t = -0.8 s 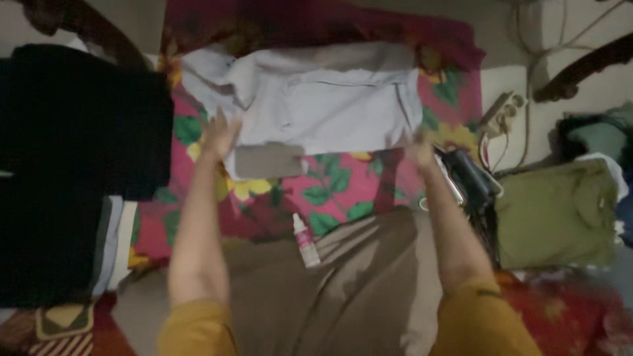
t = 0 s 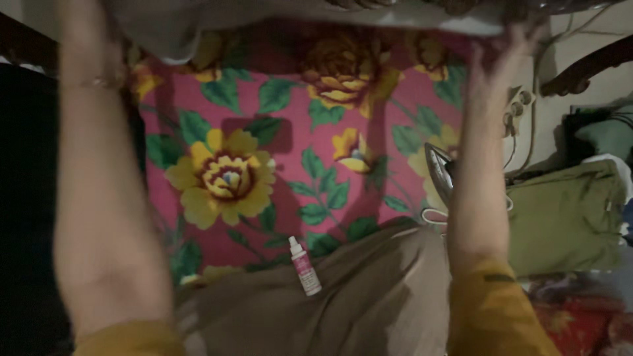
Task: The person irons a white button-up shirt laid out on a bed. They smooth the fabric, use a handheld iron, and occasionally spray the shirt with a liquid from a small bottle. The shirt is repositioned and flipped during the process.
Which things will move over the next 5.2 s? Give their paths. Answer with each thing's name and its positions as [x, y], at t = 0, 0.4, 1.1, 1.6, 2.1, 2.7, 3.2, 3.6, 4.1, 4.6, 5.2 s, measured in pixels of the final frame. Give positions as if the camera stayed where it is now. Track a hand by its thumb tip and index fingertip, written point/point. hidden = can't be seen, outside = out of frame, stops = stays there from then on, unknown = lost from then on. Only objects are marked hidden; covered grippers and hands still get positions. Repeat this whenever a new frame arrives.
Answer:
white shirt: [316, 12] [297, 106] [282, 114] stops
dark electric iron: [442, 176] [442, 176] [442, 176] [458, 172] [313, 188] [415, 176] [437, 170] [427, 174] [394, 143] [402, 188] [327, 167]
left hand: [157, 36]/[156, 32] [182, 150]/[180, 144] [206, 227]/[203, 231] [178, 201]/[179, 202] [185, 202]/[183, 202] [209, 189]/[164, 183] [222, 192]/[163, 182] [221, 190]/[164, 183] [225, 186]/[169, 177] [225, 188]/[169, 180] [224, 191]/[171, 180]
right hand: [496, 42]/[514, 32] [441, 155]/[442, 158] [429, 193]/[443, 180] [447, 157]/[470, 153] [298, 183]/[309, 168] [406, 162]/[423, 154] [437, 143]/[453, 139] [418, 154]/[436, 155] [386, 144]/[393, 130] [388, 189]/[396, 174] [315, 181]/[312, 152]

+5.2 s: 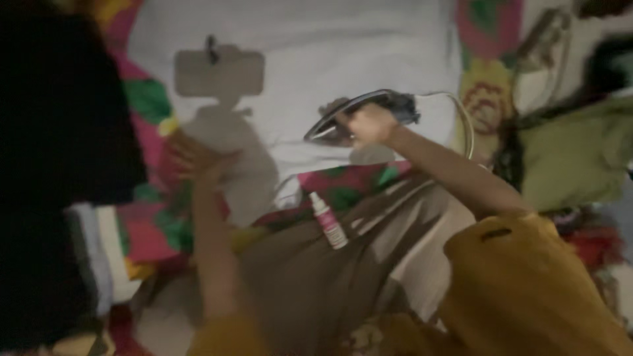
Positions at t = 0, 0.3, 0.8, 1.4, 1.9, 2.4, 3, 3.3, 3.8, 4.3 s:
dark electric iron: [361, 119] [276, 101] [280, 103] [400, 122] [271, 106] [422, 85] [256, 18] [343, 13] [473, 107] [491, 115]
left hand: [240, 148]/[178, 136] [243, 152]/[176, 146] [242, 165]/[174, 154] [250, 172]/[177, 158] [262, 170]/[193, 155] [237, 110]/[188, 91] [247, 116]/[190, 88] [247, 120]/[192, 93] [225, 146]/[180, 139] [246, 166]/[240, 174]
right hand: [347, 136]/[342, 101] [265, 118]/[251, 86] [265, 102]/[279, 83] [385, 124]/[399, 104] [254, 111]/[259, 86] [413, 60]/[437, 50] [243, 30]/[243, 3] [320, 6]/outside [471, 81]/[499, 75] [405, 151]/[392, 127]

